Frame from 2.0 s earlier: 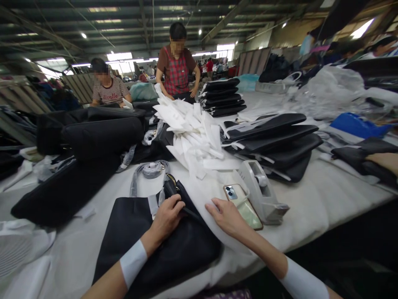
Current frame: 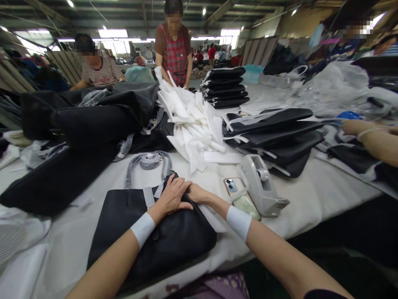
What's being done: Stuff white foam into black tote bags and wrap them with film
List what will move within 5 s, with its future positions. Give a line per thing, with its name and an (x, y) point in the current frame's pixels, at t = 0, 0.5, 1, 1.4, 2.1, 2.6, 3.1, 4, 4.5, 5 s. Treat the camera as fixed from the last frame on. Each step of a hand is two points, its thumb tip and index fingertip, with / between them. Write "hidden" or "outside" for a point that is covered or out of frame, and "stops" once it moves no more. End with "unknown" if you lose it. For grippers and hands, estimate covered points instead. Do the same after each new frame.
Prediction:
black tote bag: (152, 233) (153, 242) (149, 228) (146, 233) (146, 234) (143, 231) (141, 234) (154, 236) (157, 235) (156, 232)
white foam strip: (208, 215) (202, 209) (207, 217) (208, 218) (207, 217) (206, 217) hidden hidden hidden hidden
left hand: (195, 205)/(192, 184) (194, 199)/(191, 192) (204, 211)/(199, 206) (210, 210)/(205, 207) (209, 207)/(203, 211) (206, 202)/(206, 207) (206, 199)/(204, 206) (119, 235)/(111, 218) (152, 241)/(147, 218) (154, 241)/(145, 216)
right hand: (180, 191)/(183, 189) (208, 220)/(205, 227) (213, 228)/(205, 230) (215, 229)/(210, 233) (214, 228)/(212, 234) (204, 218)/(204, 224) (196, 223)/(202, 212) (205, 213)/(203, 202) (203, 196)/(208, 189) (197, 163)/(200, 166)

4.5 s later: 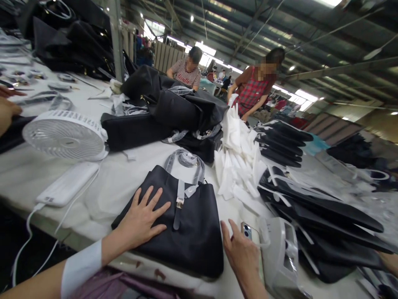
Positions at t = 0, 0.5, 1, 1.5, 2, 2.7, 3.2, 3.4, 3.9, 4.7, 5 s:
black tote bag: (175, 224) (177, 222) (181, 212) (163, 203) (169, 193) (166, 189) (162, 188) (161, 189) (151, 198) (149, 191) (147, 195)
white foam strip: hidden (231, 187) (160, 181) (122, 190) (141, 194) (148, 207) (149, 210) (148, 208) (146, 213) (138, 210) (150, 211)
left hand: (165, 225)/(171, 204) (168, 227)/(172, 202) (159, 202)/(152, 181) (118, 171)/(122, 171) (139, 179)/(138, 185) (137, 182)/(141, 190) (128, 202)/(141, 187) (130, 191)/(137, 185) (138, 197)/(130, 201) (122, 187)/(120, 198) (118, 209)/(121, 209)
right hand: (223, 223)/(228, 220) (230, 191)/(229, 195) (160, 222)/(157, 213) (136, 185)/(137, 184) (150, 183)/(148, 189) (151, 183)/(146, 187) (153, 180)/(150, 187) (151, 178)/(148, 186) (149, 180)/(147, 187) (140, 177)/(141, 184) (147, 181)/(146, 186)

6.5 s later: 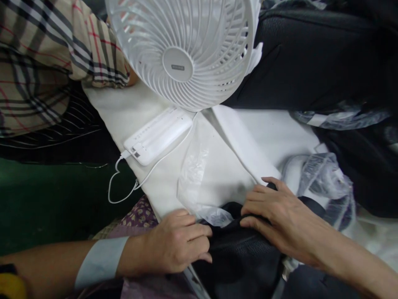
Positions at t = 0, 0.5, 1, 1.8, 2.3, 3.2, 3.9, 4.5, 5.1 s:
black tote bag: (255, 262) (270, 266) (280, 273) outside outside outside outside outside outside
white foam strip: (243, 145) (243, 145) (243, 145) (275, 152) (213, 264) (234, 225) (239, 223) (228, 249) (228, 238)
left hand: (212, 256)/(199, 247) (229, 271)/(238, 222) (241, 254)/(237, 214) (207, 207)/(213, 207) (244, 277)/outside (264, 239)/(238, 227) (235, 233)/(231, 235) (209, 266)/(199, 261) (205, 251)/(221, 244)
right hand: (240, 215)/(248, 223) (247, 215)/(253, 227) (246, 204)/(246, 215) (316, 191)/(311, 182) (280, 297)/(264, 276) (292, 270)/(272, 260) (268, 250)/(257, 239) (277, 252)/(264, 253) (282, 252)/(270, 254)

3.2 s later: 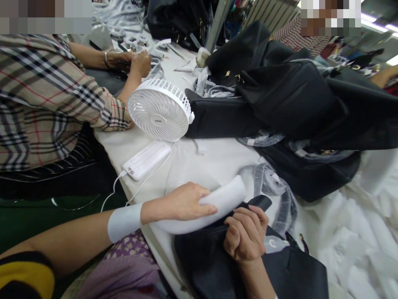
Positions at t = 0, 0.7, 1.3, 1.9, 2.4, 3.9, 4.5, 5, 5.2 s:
black tote bag: (255, 266) (259, 268) (271, 288) (281, 292) outside outside outside (277, 288) (271, 275)
white foam strip: (202, 209) (211, 216) (199, 227) (200, 223) (209, 227) (199, 225) (202, 230) (205, 240) (208, 247)
left hand: (218, 210)/(205, 211) (208, 224)/(207, 229) (187, 241)/(179, 237) (183, 232)/(196, 229) (225, 256)/(214, 237) (197, 234)/(196, 230) (198, 246)/(198, 237) (202, 240)/(193, 236) (200, 245)/(195, 243)
right hand: (233, 223)/(225, 224) (221, 217)/(215, 212) (226, 217)/(221, 223) (229, 216)/(225, 222) (234, 218)/(228, 224) (221, 217)/(218, 222) (224, 217)/(220, 224) (229, 223)/(225, 229) (230, 228)/(225, 233)

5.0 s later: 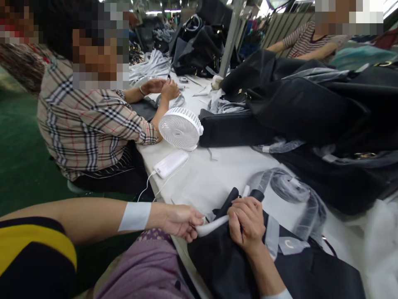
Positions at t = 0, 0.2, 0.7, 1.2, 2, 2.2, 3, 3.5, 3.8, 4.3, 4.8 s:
black tote bag: (274, 266) (268, 255) (258, 239) (264, 246) (267, 255) (271, 258) outside (275, 286) (259, 287) stops
white foam strip: (213, 226) (214, 229) (210, 228) (213, 229) (210, 230) (208, 225) (218, 208) (217, 197) (214, 204) stops
left hand: (210, 224)/(204, 224) (207, 224)/(205, 227) (205, 223)/(206, 223) (203, 218)/(206, 220) (206, 231)/(207, 236) (203, 226)/(205, 231) (209, 226)/(206, 230) (205, 209)/(205, 205) (227, 232)/(242, 218) (225, 227)/(234, 210) (240, 253)/(250, 235)
right hand: (233, 212)/(229, 216) (234, 216)/(229, 219) (222, 213)/(220, 218) (230, 217)/(226, 222) (222, 213)/(223, 222) (215, 207)/(216, 211) (229, 229)/(234, 207) (214, 228)/(228, 204) (216, 233)/(228, 205) (228, 234)/(229, 215) (254, 287)/(272, 274)

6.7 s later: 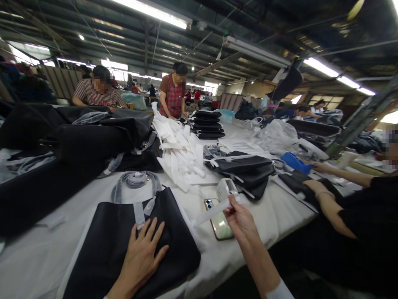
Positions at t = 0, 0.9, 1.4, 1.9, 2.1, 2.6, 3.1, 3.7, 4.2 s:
black tote bag: (134, 245) (134, 245) (135, 222) (138, 221) (144, 232) stops
clear plastic film strip: (211, 213) (151, 226) (146, 222) (131, 239) (165, 225) (166, 226) (163, 226) (116, 236) (67, 236)
left hand: (165, 243)/(166, 221) (163, 239)/(161, 222) (100, 240)/(96, 224) (88, 245)/(89, 235) (84, 246)/(85, 236) (82, 242)/(86, 236) (42, 293)/(51, 297) (84, 236)/(72, 249) (42, 220)/(64, 217)
right hand: (229, 192)/(235, 198) (121, 223)/(141, 231) (138, 220)/(152, 229) (122, 244)/(132, 242) (111, 259)/(124, 251) (105, 245)/(114, 247) (102, 247)/(115, 245) (105, 244)/(117, 243) unknown

